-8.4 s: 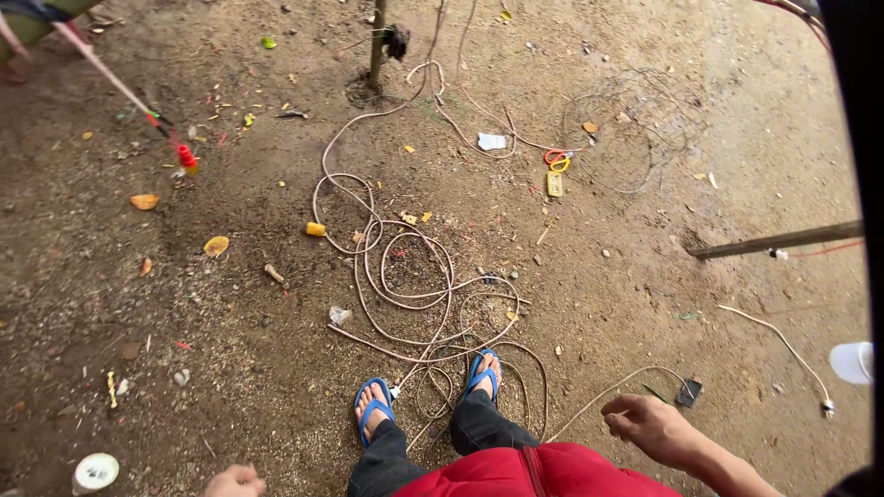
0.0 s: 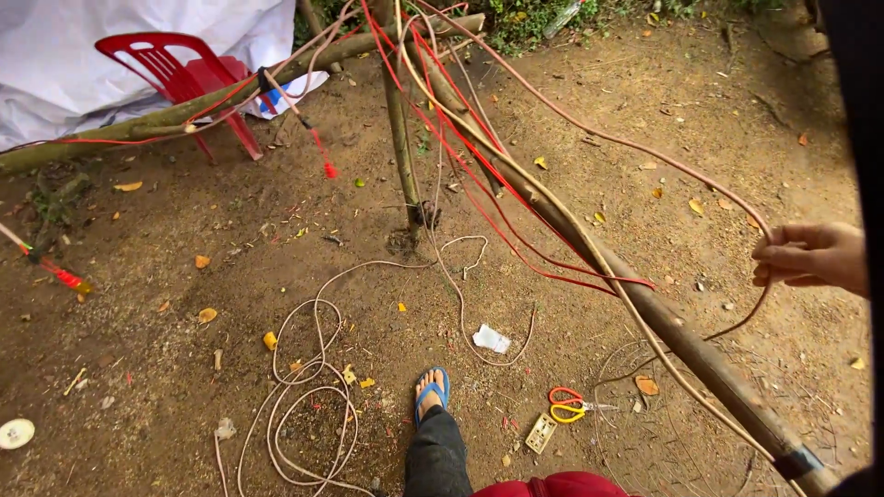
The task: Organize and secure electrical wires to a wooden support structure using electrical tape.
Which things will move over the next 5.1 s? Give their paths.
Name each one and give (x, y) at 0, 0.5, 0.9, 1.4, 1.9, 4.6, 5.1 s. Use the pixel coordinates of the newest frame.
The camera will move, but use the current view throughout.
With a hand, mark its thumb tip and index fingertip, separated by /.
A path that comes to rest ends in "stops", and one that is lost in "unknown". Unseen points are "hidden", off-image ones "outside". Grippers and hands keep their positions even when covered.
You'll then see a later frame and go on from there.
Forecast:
thick dusty-pink electrical cable: (663, 157) (690, 164) (719, 145) (748, 183) (758, 226) outside outside
right hand: (760, 254)/(756, 257) (797, 220)/(768, 213) (828, 192)/(794, 182) (815, 238)/(787, 221) (803, 279)/(759, 229) unknown

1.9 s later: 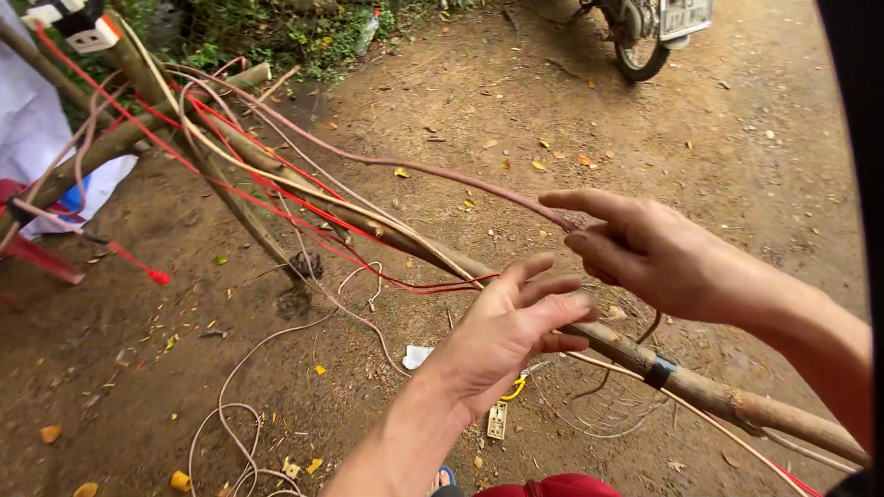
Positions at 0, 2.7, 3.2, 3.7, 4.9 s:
thick dusty-pink electrical cable: (532, 206) outside outside (733, 441) (814, 461)
left hand: (581, 299)/(558, 256) (865, 431)/(883, 435) (859, 490)/outside (826, 484)/outside (806, 452)/(819, 462)

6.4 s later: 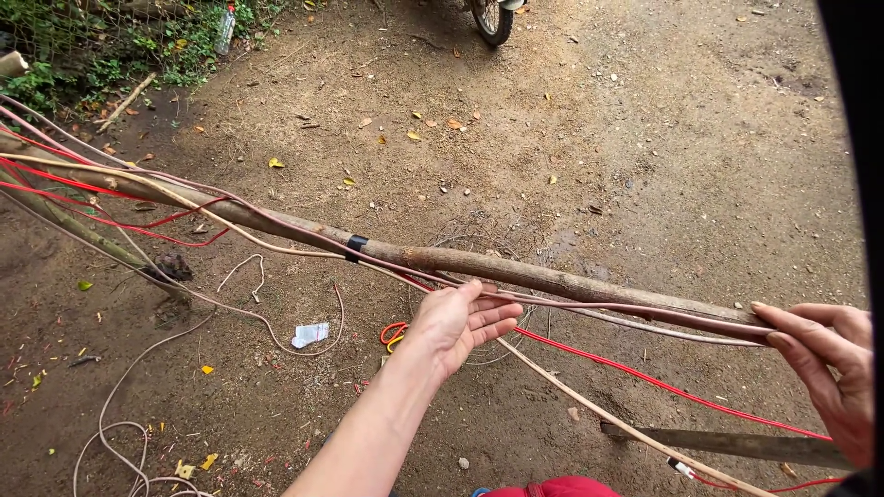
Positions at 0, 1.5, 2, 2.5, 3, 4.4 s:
thick dusty-pink electrical cable: (504, 295) (500, 283) (537, 295) (544, 308) (547, 313) (553, 309)
left hand: (479, 283)/(495, 289) (491, 300)/(495, 288) (534, 313)/(529, 294) (528, 304)/(534, 301) (528, 304)/(540, 301) (550, 307)/(554, 299)
right hand: (780, 340)/(763, 306) (786, 325)/(798, 324) (795, 348)/(818, 342) (799, 340)/(806, 337) (784, 341)/(788, 338) (761, 333)/(753, 313)

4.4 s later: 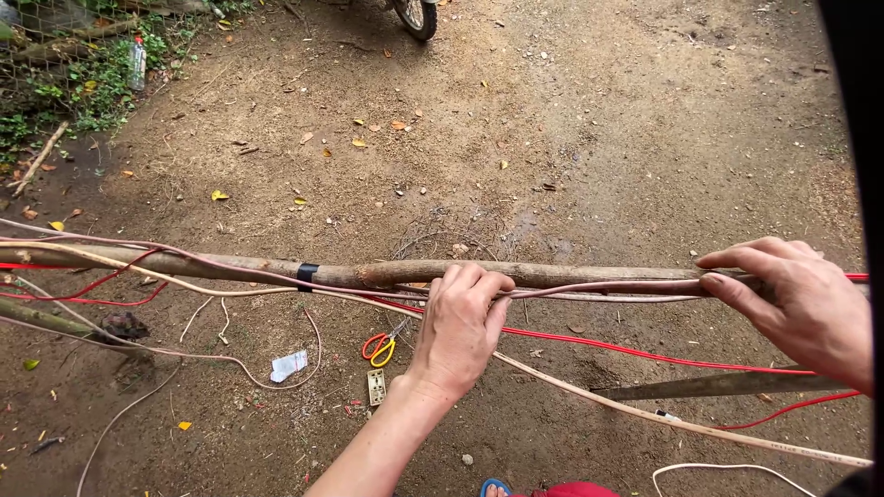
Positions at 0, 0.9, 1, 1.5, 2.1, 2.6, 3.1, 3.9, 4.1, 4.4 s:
thick dusty-pink electrical cable: (522, 294) (338, 268) (147, 240) stops
left hand: (512, 300)/(513, 291) outside outside outside outside outside outside unknown
right hand: (710, 286)/(700, 267) (514, 288)/(494, 276) (444, 334)/(427, 323) outside outside/(6, 415) outside outside outside outside outside

